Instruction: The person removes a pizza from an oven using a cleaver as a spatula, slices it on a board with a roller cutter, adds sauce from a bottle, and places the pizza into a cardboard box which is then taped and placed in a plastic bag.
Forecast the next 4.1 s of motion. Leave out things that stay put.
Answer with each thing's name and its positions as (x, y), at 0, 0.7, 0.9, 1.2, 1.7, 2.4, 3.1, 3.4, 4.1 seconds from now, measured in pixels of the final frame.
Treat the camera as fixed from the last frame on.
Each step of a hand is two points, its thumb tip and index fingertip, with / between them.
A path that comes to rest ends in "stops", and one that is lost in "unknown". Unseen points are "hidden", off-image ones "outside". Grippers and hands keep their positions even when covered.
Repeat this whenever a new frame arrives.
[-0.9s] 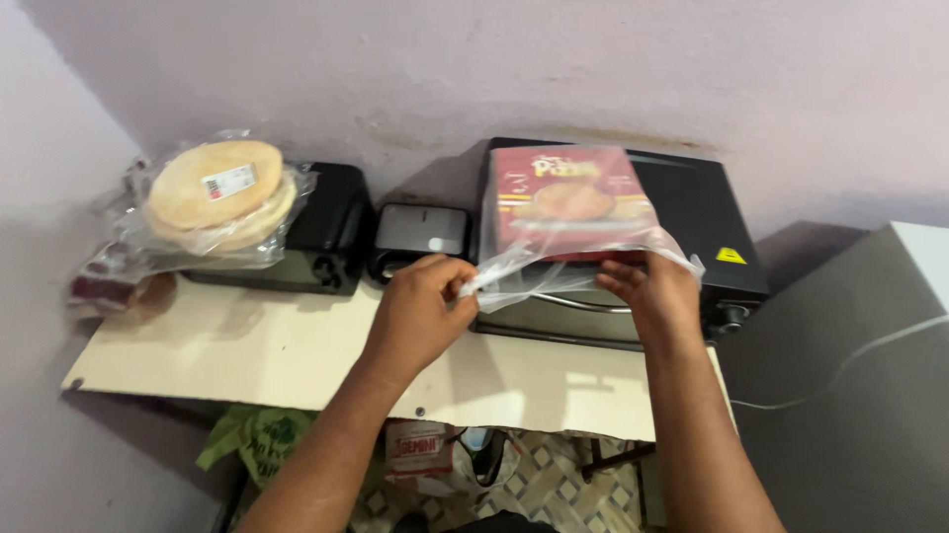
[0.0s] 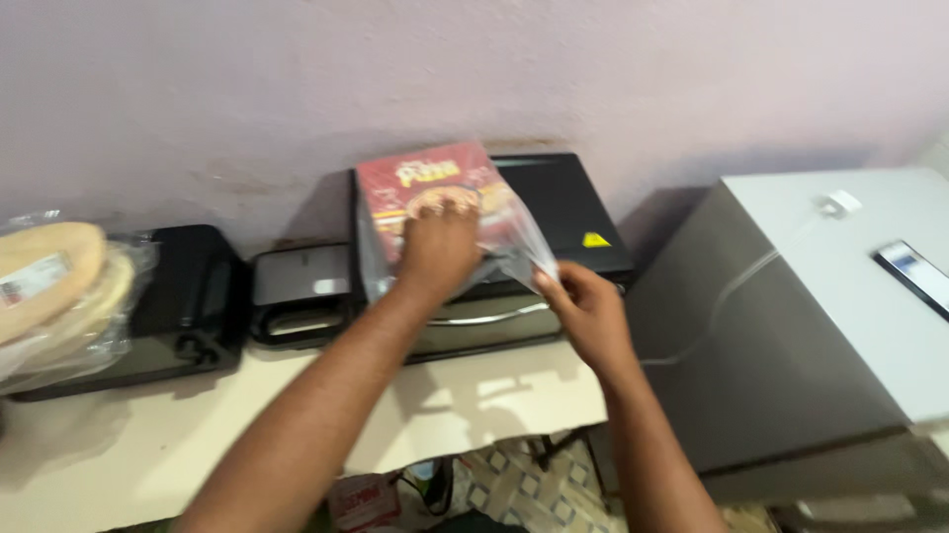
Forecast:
clear plastic carry bag: (448, 225) (446, 218) (444, 217) (436, 221) (424, 226) (420, 223) (420, 225) (417, 219) (406, 223)
red cardboard pizza box: (437, 204) (440, 200) (439, 200) (430, 206) (417, 212) (415, 214) (414, 213) (410, 209) (401, 212)
left hand: (480, 235)/(471, 201) (517, 207)/(498, 232) (487, 222)/(475, 232) (465, 247)/(456, 254) (461, 266)/(449, 261) (442, 250)/(434, 251) (433, 249)/(431, 242) (421, 222)/(417, 216) (426, 234)/(431, 256)
right hand: (540, 276)/(538, 277) (409, 298)/(445, 296) (419, 288)/(444, 304) (501, 255)/(493, 259) (467, 219)/(458, 223) (454, 255)/(455, 208) (455, 250)/(454, 259) (450, 280)/(461, 284) (425, 232)/(428, 227)

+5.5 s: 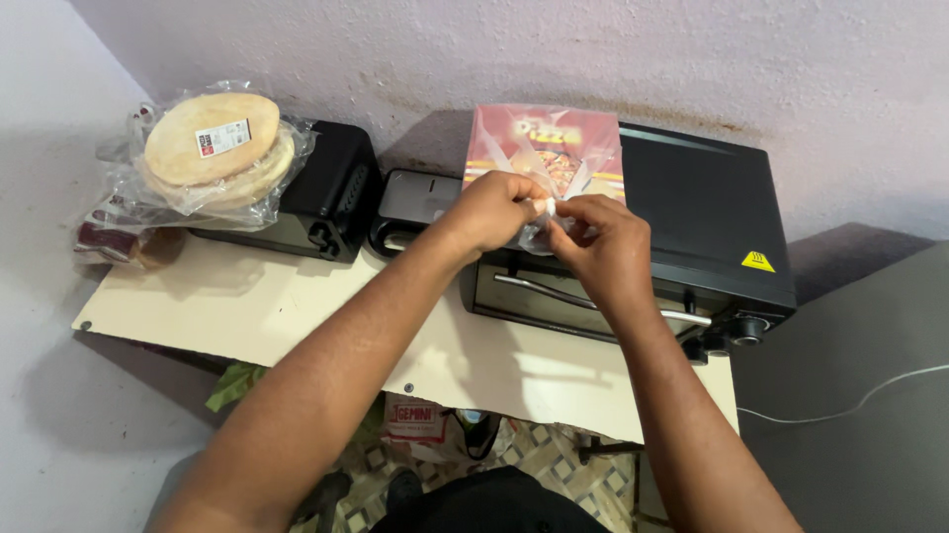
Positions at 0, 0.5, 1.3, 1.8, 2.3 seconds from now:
red cardboard pizza box: (544, 163) (549, 164) (519, 171) hidden hidden
left hand: (544, 211)/(548, 212) (532, 215)/(537, 212) (476, 315)/(440, 260) outside outside
right hand: (553, 225)/(558, 211) (566, 219)/(581, 214) (534, 215)/(550, 191) outside outside

